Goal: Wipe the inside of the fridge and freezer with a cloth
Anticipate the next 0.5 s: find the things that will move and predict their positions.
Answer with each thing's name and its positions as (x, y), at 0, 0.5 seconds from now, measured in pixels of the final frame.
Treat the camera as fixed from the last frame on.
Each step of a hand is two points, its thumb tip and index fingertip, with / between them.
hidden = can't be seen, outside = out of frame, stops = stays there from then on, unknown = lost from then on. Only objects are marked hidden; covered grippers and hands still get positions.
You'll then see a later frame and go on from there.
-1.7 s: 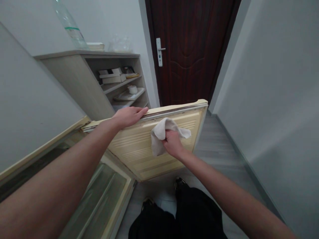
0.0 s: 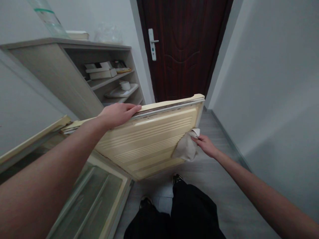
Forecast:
right hand: (191, 139)/(188, 140) (184, 139)/(184, 141)

